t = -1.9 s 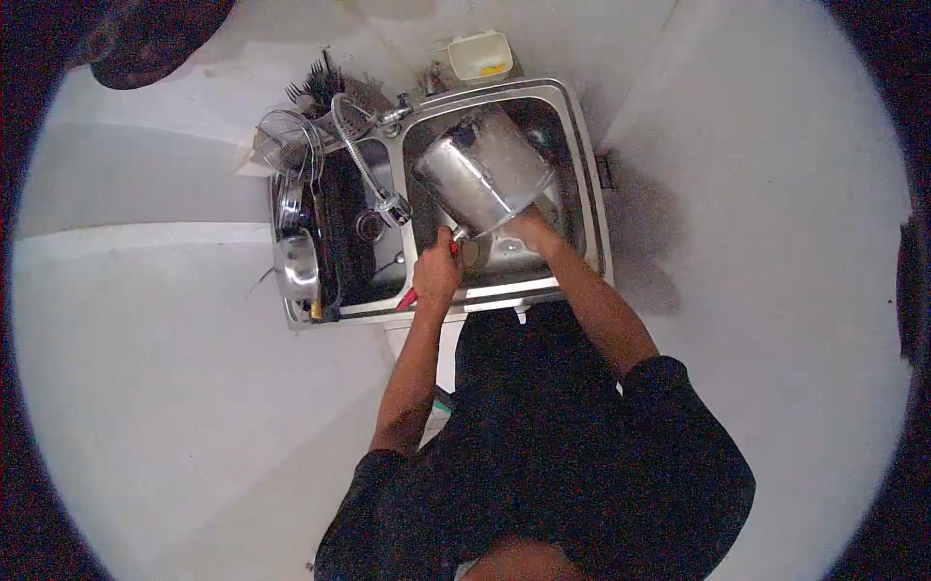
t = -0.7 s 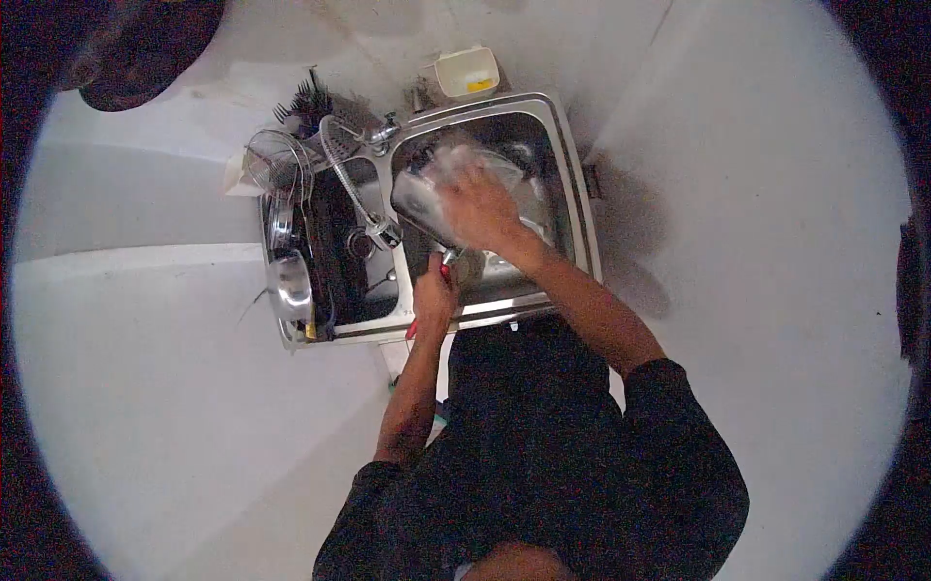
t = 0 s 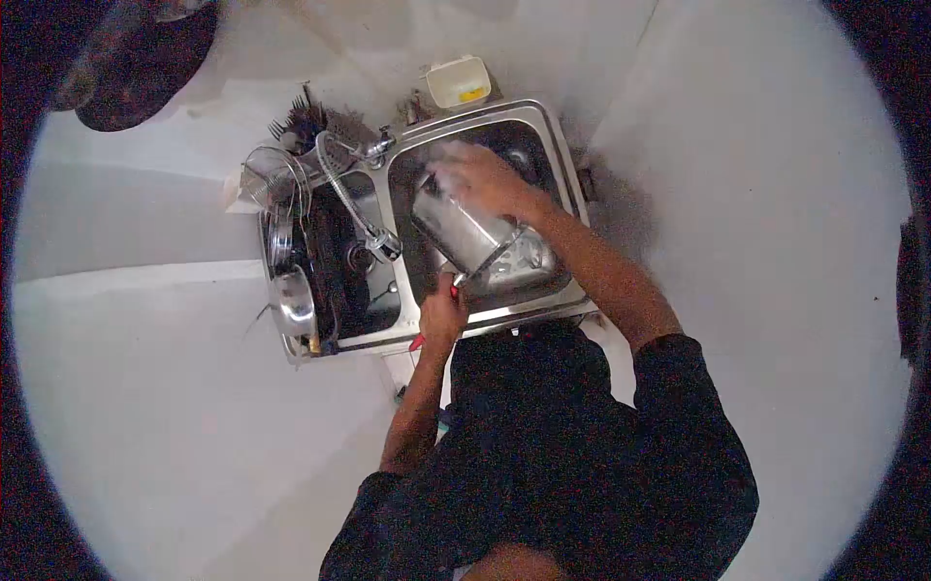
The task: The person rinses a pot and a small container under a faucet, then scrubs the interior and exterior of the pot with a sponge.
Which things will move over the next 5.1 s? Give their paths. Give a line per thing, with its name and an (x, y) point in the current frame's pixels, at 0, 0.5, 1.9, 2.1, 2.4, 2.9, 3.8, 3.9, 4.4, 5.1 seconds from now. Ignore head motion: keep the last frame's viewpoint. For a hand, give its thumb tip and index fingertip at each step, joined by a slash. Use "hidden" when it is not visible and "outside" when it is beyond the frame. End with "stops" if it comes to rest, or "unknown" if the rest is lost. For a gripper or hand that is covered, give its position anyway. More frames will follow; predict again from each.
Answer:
steel pot with red handle: (464, 221) (470, 217) (498, 232) (494, 238) (489, 234) (483, 232) (457, 227) (459, 225) (436, 220) (423, 205)
yellow-green sponge: (442, 168) (519, 169) (493, 146) (501, 167) (526, 171) (528, 171) (530, 207) (527, 187) (503, 166) (465, 131)
left hand: (462, 291)/(451, 275) (449, 292)/(440, 276) (466, 292)/(462, 273) (465, 297)/(463, 285) (473, 297)/(463, 277) (471, 294)/(463, 272) (477, 305)/(457, 283) (477, 305)/(458, 282) (468, 314)/(463, 295) (471, 294)/(470, 290)
right hand: (449, 184)/(441, 165) (512, 167)/(512, 168) (488, 153)/(478, 154) (494, 183)/(480, 169) (514, 185)/(500, 158) (522, 192)/(500, 159) (532, 223)/(513, 201) (528, 198)/(512, 178) (501, 175)/(485, 154) (390, 236)/(368, 186)

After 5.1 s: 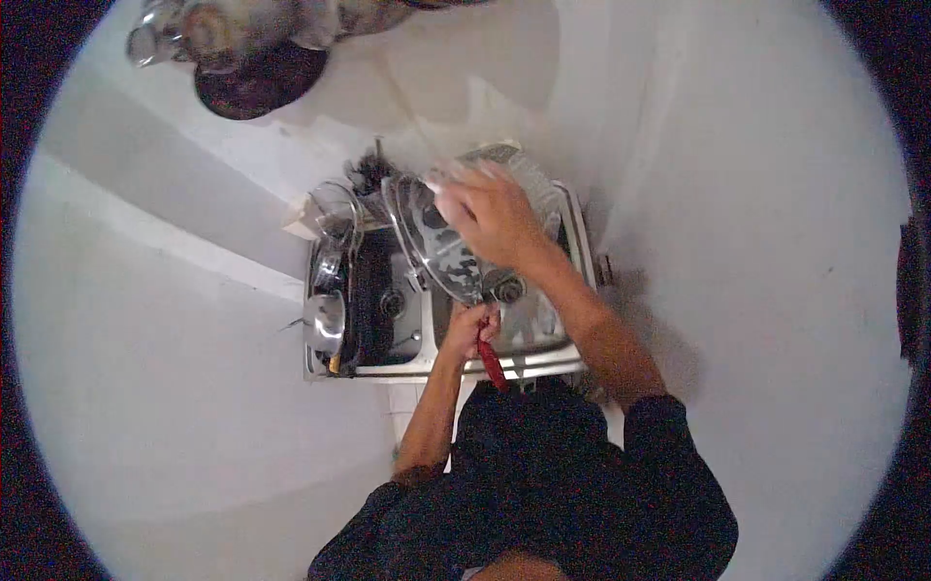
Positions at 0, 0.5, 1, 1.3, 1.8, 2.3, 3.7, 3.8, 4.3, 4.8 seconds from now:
steel pot with red handle: (465, 227) (433, 165) (449, 137) (418, 142) (393, 154) (420, 173) (434, 183) (442, 181) (474, 183) (478, 203)
yellow-green sponge: (504, 155) (479, 110) (477, 108) (475, 107) (440, 161) hidden (532, 160) hidden hidden hidden
left hand: (493, 304)/(492, 303) (482, 256)/(481, 277) (467, 253)/(467, 266) (460, 252)/(463, 255) (443, 257)/(448, 262) (451, 295)/(462, 286) (456, 290)/(469, 279) (457, 290)/(471, 279) (486, 271)/(486, 276) (497, 294)/(506, 291)
right hand: (447, 213)/(439, 181) (462, 141)/(459, 108) (390, 191)/(362, 162) (462, 122)/(451, 79) (435, 202)/(401, 174) (433, 66)/(420, 68) (532, 161)/(523, 147) (534, 165)/(513, 160) (560, 174)/(536, 171) (549, 200)/(550, 165)

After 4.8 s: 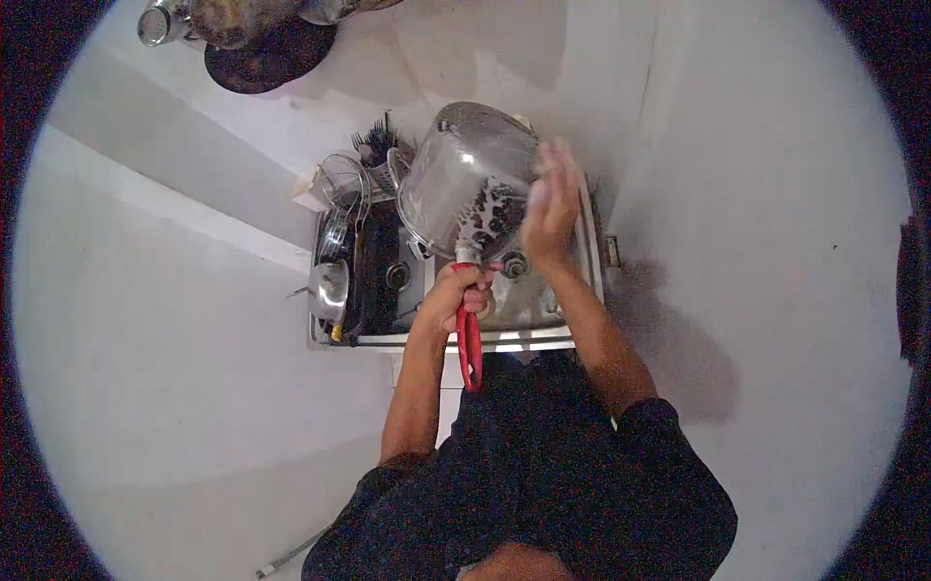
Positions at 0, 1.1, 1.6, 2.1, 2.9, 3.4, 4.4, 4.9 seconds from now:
steel pot with red handle: (470, 182) (467, 181) (478, 175) (474, 167) (464, 182) (447, 173) (440, 170) (439, 165)
yellow-green sponge: hidden (481, 232) hidden hidden (496, 178) (489, 221) (498, 185) (503, 165)
left hand: (484, 271)/(494, 268) (464, 256)/(462, 267) (479, 266)/(476, 264) (477, 257)/(475, 261) (470, 274)/(466, 278) (444, 272)/(446, 279) (457, 295)/(456, 298) (448, 285)/(450, 287)
right hand: (536, 182)/(539, 147) (492, 251)/(477, 241) (458, 251)/(451, 244) (439, 235)/(429, 229) (485, 189)/(473, 159) (490, 242)/(457, 231) (437, 147)/(424, 118) (496, 160)/(505, 139)

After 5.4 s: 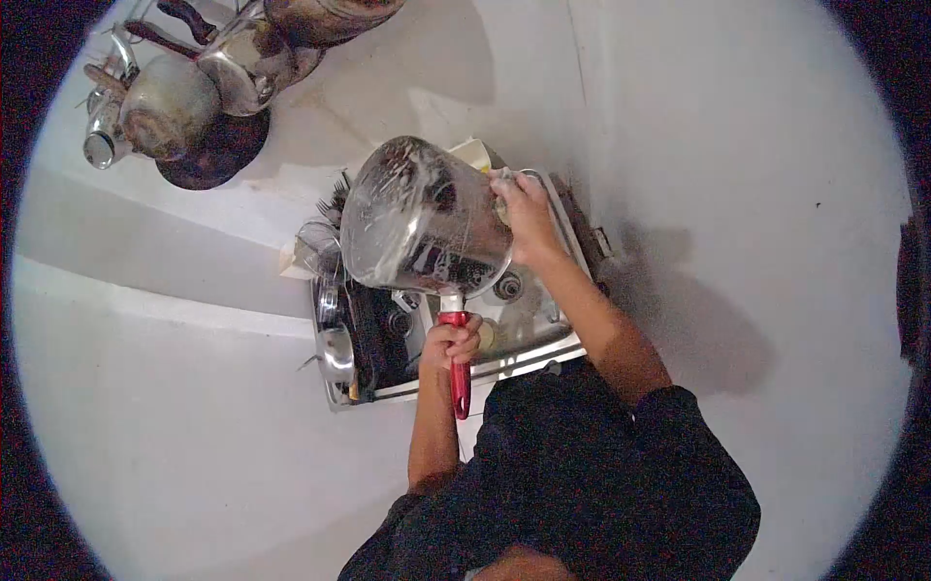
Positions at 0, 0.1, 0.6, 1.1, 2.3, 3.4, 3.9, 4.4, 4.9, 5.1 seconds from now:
steel pot with red handle: (426, 216) (435, 222) (420, 227) (408, 256) (416, 259) (434, 267) (433, 262) (380, 242) (386, 246) (397, 239)
yellow-green sponge: (503, 200) (509, 196) (430, 225) hidden hidden hidden hidden (439, 233) (379, 230) (340, 264)
left hand: (466, 328)/(462, 327) (480, 318)/(471, 315) (473, 302)/(456, 294) (460, 310)/(457, 319) (461, 318)/(455, 318) (434, 313)/(426, 306) (427, 327)/(412, 310) (443, 297)/(435, 291) (459, 313)/(445, 306) (462, 315)/(450, 308)
right hand: (495, 180)/(490, 178) (499, 190)/(494, 185) (419, 236)/(422, 187) (431, 172)/(432, 168) (379, 246)/(366, 226) (451, 169)/(440, 154) (446, 181)/(434, 183) (435, 227)/(428, 211) (372, 248)/(360, 203) (351, 295)/(311, 265)

